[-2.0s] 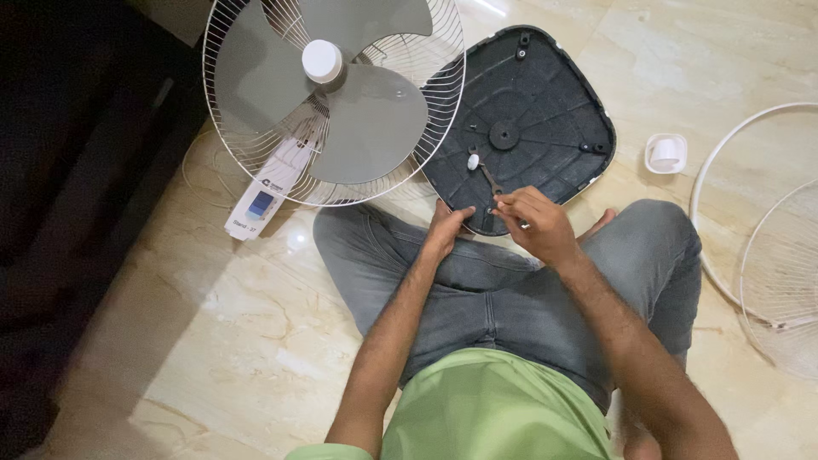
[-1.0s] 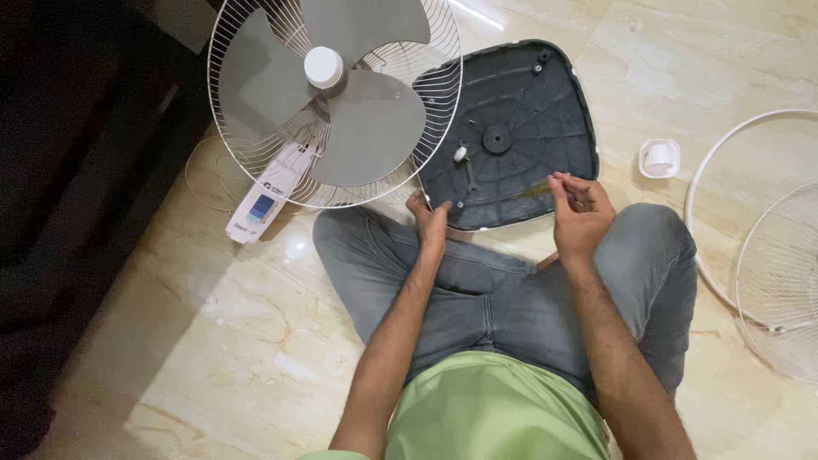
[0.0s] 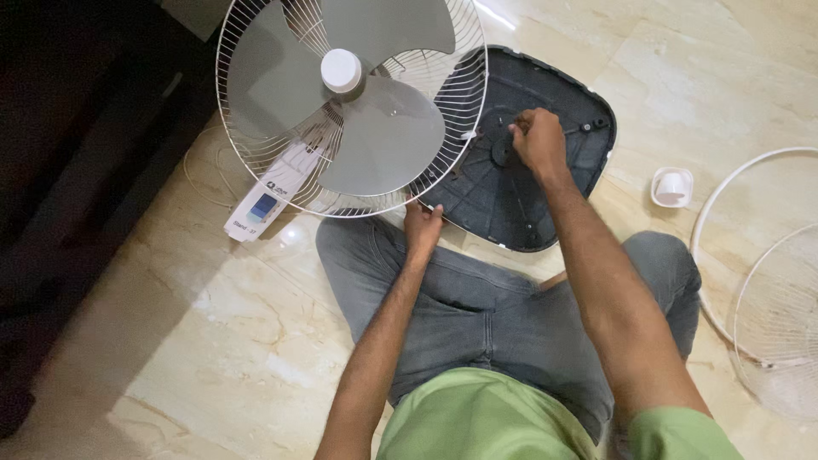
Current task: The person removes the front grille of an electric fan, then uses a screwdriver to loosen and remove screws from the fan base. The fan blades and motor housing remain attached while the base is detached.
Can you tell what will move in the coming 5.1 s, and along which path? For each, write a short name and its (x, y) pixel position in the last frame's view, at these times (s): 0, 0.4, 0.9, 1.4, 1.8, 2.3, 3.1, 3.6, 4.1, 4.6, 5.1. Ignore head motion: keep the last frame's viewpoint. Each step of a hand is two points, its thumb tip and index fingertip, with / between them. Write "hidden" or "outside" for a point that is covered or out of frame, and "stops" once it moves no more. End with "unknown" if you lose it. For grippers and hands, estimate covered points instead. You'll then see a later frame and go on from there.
small screwdriver: (521, 125) (513, 123) (571, 176) (561, 220) (536, 223) (531, 225) hidden hidden hidden (577, 216) (554, 221)
left hand: (439, 209)/(422, 200) (439, 208)/(417, 187) (436, 193)/(422, 183) (487, 227)/(490, 235) (493, 231)/(492, 237) (497, 231)/(490, 239) stops
right hand: (511, 127)/(516, 121) (509, 124)/(508, 119) (551, 166)/(553, 164) (545, 221)/(542, 213) (532, 227)/(528, 217) (531, 228)/(524, 218) (528, 230)/(526, 222) (528, 230)/(525, 221) (520, 223)/(529, 221) (567, 216)/(581, 189) (550, 219)/(551, 212)

